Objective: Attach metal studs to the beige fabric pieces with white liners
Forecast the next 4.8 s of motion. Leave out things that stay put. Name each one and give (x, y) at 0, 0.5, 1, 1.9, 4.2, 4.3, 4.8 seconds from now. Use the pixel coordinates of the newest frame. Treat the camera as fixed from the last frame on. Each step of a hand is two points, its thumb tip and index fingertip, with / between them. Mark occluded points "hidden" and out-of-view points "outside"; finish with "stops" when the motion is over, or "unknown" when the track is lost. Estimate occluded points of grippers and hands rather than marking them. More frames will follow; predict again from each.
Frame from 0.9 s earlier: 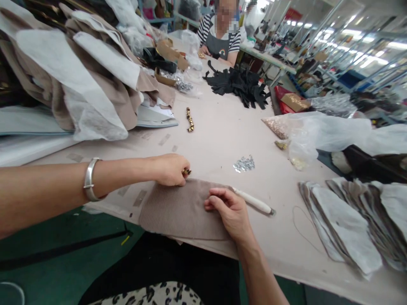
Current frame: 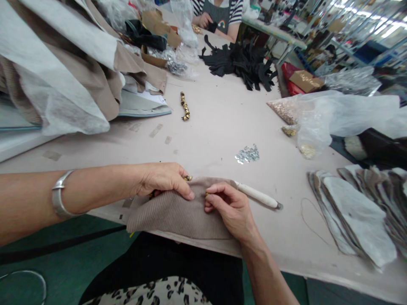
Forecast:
beige fabric piece with white liner: (181, 212) (181, 213) (182, 215) (192, 229) (195, 192) (195, 192) (193, 187)
bunch of gold studs: (188, 178) (187, 180) (186, 182) (177, 220) hidden hidden hidden
single gold stud: (207, 195) (202, 201) (199, 203) (195, 213) (197, 201) (197, 201) (193, 200)
small silver washer: hidden hidden hidden hidden (220, 178) (214, 182) (189, 201)
left hand: (195, 202)/(187, 196) (194, 200)/(186, 199) (193, 204)/(186, 201) (180, 210)/(187, 217) unknown
right hand: (206, 194)/(206, 195) (204, 202)/(202, 201) (201, 204)/(197, 203) (201, 220)/(197, 221) (221, 178)/(220, 173) (216, 184)/(214, 178) (198, 204)/(186, 202)

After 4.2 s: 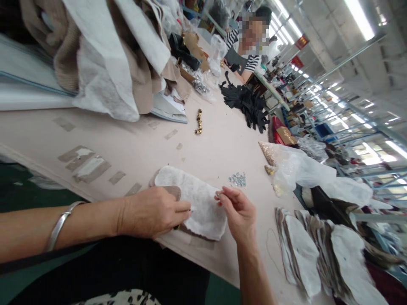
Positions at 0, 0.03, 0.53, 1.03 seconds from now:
small silver washer: (218, 195) (213, 197) (188, 209) (190, 212)
right hand: (219, 195)/(219, 191) (215, 199)/(213, 194) (195, 214)/(186, 210) (229, 210)/(231, 196)

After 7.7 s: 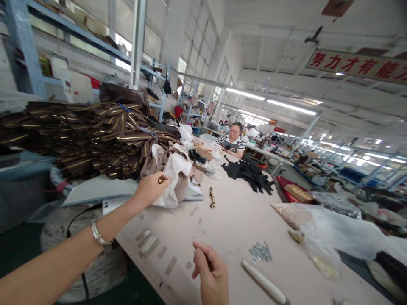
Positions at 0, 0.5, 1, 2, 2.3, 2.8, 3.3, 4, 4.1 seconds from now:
beige fabric piece with white liner: (172, 180) (175, 185) (199, 260) outside (210, 301) (210, 294) (210, 295) (211, 300) (213, 301)
bunch of gold studs: (162, 180) (172, 209) (187, 253) (198, 244) (208, 244) (215, 246) (214, 262) (215, 267) (216, 271)
left hand: (169, 181)/(166, 185) (176, 185)/(169, 193) (204, 258)/(196, 272) (213, 268)/(206, 269) (208, 260)/(207, 260) (211, 261)/(212, 261) (218, 288)/(216, 287) (220, 294)/(215, 288) (221, 297)/(211, 284)

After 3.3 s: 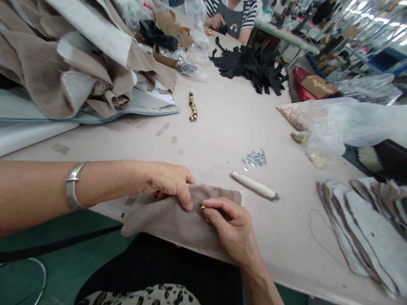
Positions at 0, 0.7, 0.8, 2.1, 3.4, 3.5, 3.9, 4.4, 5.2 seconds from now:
beige fabric piece with white liner: (181, 219) (181, 224) (185, 224) (179, 281) (198, 199) (197, 198) (197, 199) (196, 200) (189, 197)
bunch of gold studs: (189, 184) (190, 190) (191, 194) (153, 269) hidden hidden hidden hidden hidden
small silver washer: hidden hidden hidden hidden hidden hidden hidden (229, 177) (188, 200)
left hand: (192, 210)/(193, 205) (195, 216)/(189, 209) (197, 215)/(184, 208) (154, 253)/(165, 275) (168, 208)/(189, 211) (167, 209)/(190, 211) unknown
right hand: (206, 208)/(201, 208) (202, 210)/(200, 210) (205, 211)/(207, 197) (189, 271)/(182, 270) (251, 195)/(244, 188) (256, 181)/(250, 175) (249, 170)/(241, 164) (228, 179)/(225, 174) (197, 205)/(186, 201)

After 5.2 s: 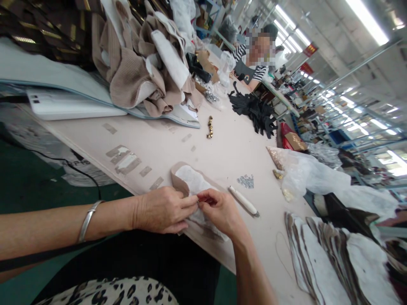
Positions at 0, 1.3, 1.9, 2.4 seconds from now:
white-handled metal tool: (244, 201) (227, 204) (210, 191) (217, 193)
right hand: (204, 204)/(196, 199) (240, 188)/(237, 208) (195, 172)/(203, 195) (208, 174)/(214, 199)

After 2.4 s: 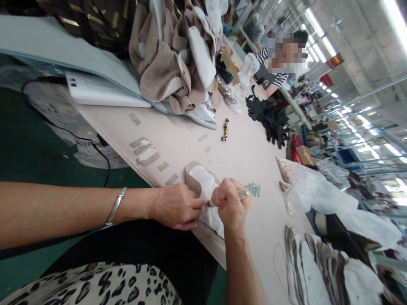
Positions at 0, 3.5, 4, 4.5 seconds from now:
white-handled metal tool: (228, 198) (253, 195) stops

